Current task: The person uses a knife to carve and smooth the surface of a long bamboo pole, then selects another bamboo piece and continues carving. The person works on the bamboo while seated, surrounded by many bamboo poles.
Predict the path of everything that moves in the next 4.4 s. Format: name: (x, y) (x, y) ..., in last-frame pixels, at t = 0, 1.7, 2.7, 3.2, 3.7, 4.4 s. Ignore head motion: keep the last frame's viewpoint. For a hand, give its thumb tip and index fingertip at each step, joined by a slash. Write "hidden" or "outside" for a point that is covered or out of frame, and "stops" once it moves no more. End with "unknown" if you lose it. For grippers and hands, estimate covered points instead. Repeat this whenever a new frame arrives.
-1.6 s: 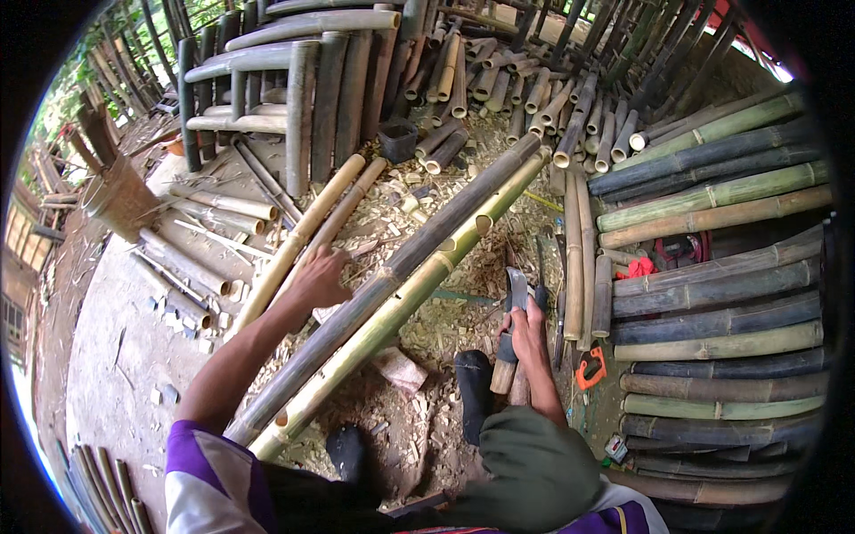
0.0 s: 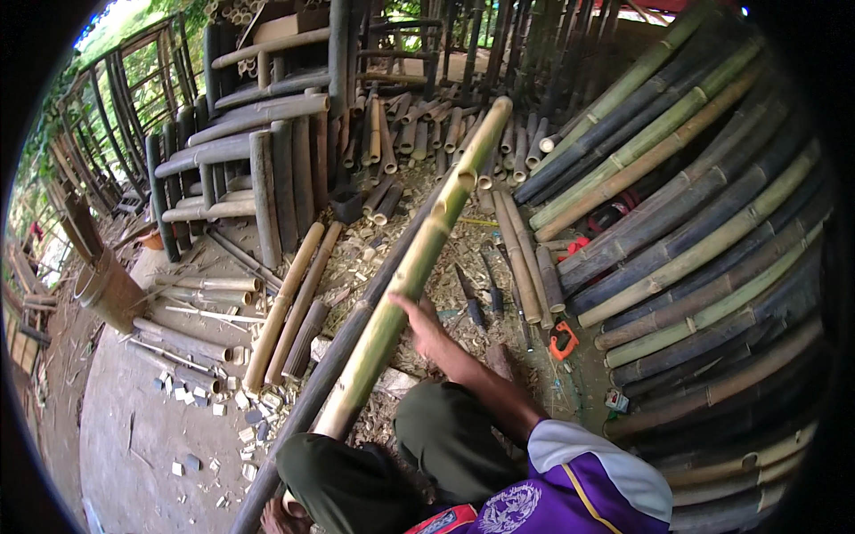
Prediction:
green bamboo pole with holes: (412, 278) (783, 307) (794, 285) (663, 356) stops
long dark bamboo pole: (350, 334) (412, 258) (414, 253) (414, 248) stops
long brown bamboo pole: (721, 387) (721, 387) (721, 387) (802, 331) (807, 338) (812, 358)
left hand: (298, 504)/(285, 501) (355, 364)/(352, 336) (341, 351)/(348, 332) (334, 368)/(338, 344) (341, 357)/(343, 335) (343, 356)/(351, 335)

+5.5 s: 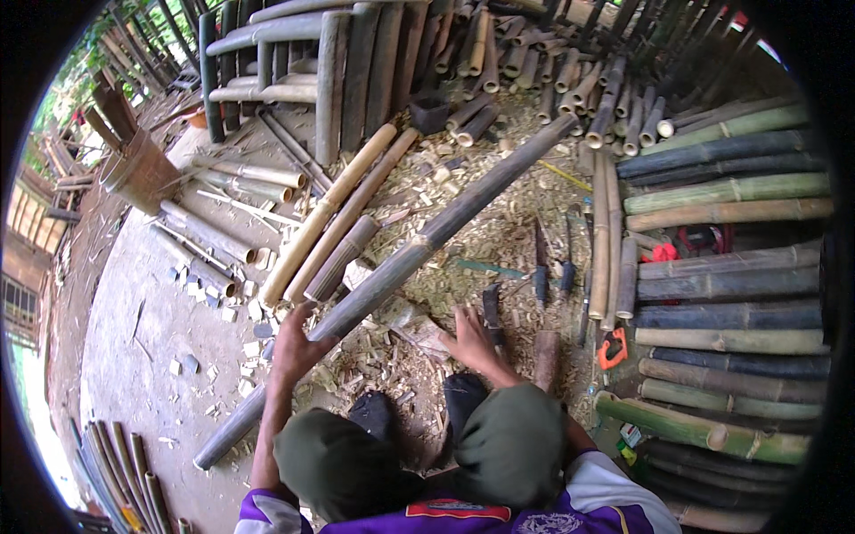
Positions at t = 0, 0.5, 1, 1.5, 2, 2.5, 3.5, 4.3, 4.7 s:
long dark bamboo pole: (394, 271) (407, 282) (436, 282) (430, 305) (433, 317) (426, 322) (426, 322) (455, 294) (456, 295)
curved-blade carving tool with wrapped handle: (494, 323) (494, 323) (494, 323) (494, 323) (494, 323) (495, 332) (509, 347) (513, 358) (513, 358)
pale wooden block: (398, 311) (404, 307) (443, 262) (487, 228) (489, 229) (496, 235) (496, 235) (499, 241) (498, 247)
short grey-brown bamboo piece: (342, 259) (342, 259) (342, 259) (342, 259) (342, 259) (342, 259) (377, 246) (404, 154) (404, 154)
left hand: (335, 340)/(314, 304) (363, 344)/(348, 322) (333, 456)/(317, 434) (330, 473)/(314, 456) (336, 457)/(319, 441) (323, 446)/(306, 430) (366, 250)/(371, 214) (454, 251)/(470, 217) (455, 252)/(472, 225)
right hand: (438, 335)/(457, 304) (429, 353)/(449, 322) (462, 317)/(482, 299) (512, 267)/(527, 238) (513, 272)/(532, 246) (489, 380)/(505, 370) (500, 366)/(516, 366) (454, 278)/(498, 285) (463, 285)/(500, 289)

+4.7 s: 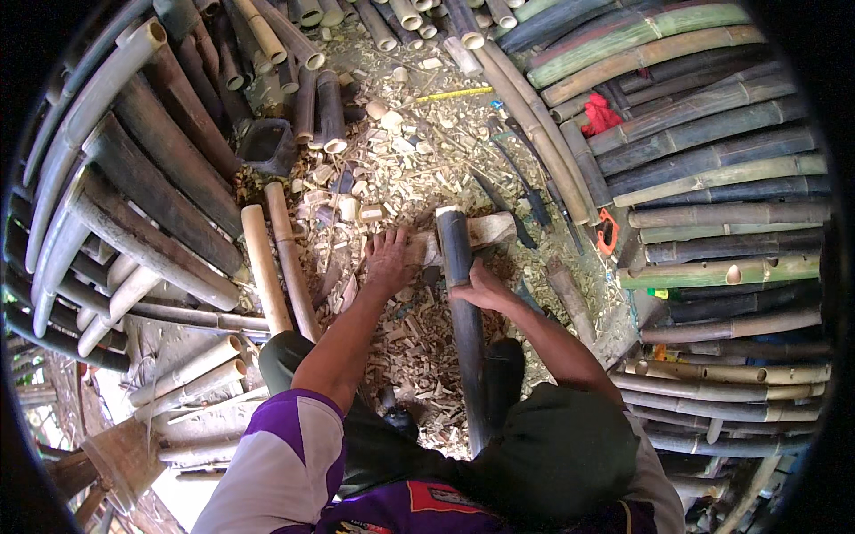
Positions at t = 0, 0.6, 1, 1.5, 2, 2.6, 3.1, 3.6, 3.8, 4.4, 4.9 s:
long dark bamboo pole: (466, 327) (460, 287) stops
pale wooden block: (454, 239) (450, 235) (451, 235) (449, 235) (450, 235) (440, 241) (433, 247) stops
pale tan bamboo piece: (540, 133) (540, 133) (540, 133) (540, 133) (529, 120) (507, 222) (425, 150) (406, 193) (418, 200) (623, 279) (592, 224)
black-handled knife: (505, 210) (505, 210) (493, 201) (489, 201) (495, 210) (488, 204) (482, 198) (500, 207) (499, 200) (518, 253) (508, 201)
left hand: (413, 268)/(404, 228) (406, 271)/(392, 229) (402, 263)/(388, 230) (403, 264)/(389, 230) (404, 258)/(384, 225) (466, 209)/(487, 160) (447, 207)/(418, 174) (418, 273)/(410, 239) (423, 285)/(415, 251) (634, 297)/(637, 251) (612, 220)/(607, 187)
right hand: (449, 294)/(475, 260) (477, 241)/(475, 250) (513, 242)/(516, 225) (511, 232)/(513, 224) (561, 206)/(576, 180) (598, 324)/(576, 306) (498, 230)/(499, 201) (516, 223)/(514, 207) (520, 215)/(521, 206) (520, 282)/(520, 284) (526, 246)/(532, 243)

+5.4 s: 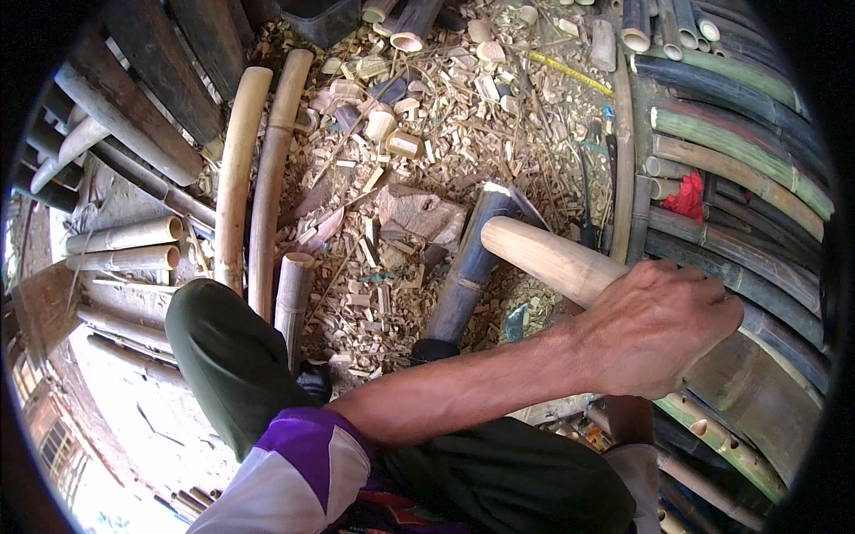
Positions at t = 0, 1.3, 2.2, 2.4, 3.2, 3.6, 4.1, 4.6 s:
pale tan bamboo piece: (655, 314) (618, 249) (633, 274) stops
black-handled knife: (533, 214) (606, 338) (432, 197) (434, 153) (466, 181) (471, 185) (470, 187) (449, 183)
wooden club mallet: (546, 349) (546, 349) (553, 346) (559, 334) (624, 298) (664, 212) (617, 175) (512, 204)
left hand: (681, 356)/(711, 315) (614, 285)/(601, 249) (399, 217)/(414, 194) (394, 169)/(381, 159) (442, 181)/(413, 164) (438, 187)/(418, 164) (443, 188)/(417, 165) (429, 198)/(405, 178)
right hand: (552, 267)/(560, 266) (575, 358)/(588, 352) (534, 375)/(557, 363) (557, 373)/(577, 352) (602, 341)/(609, 307) (592, 264)/(635, 226) (573, 226)/(593, 204) (547, 235)/(561, 211)

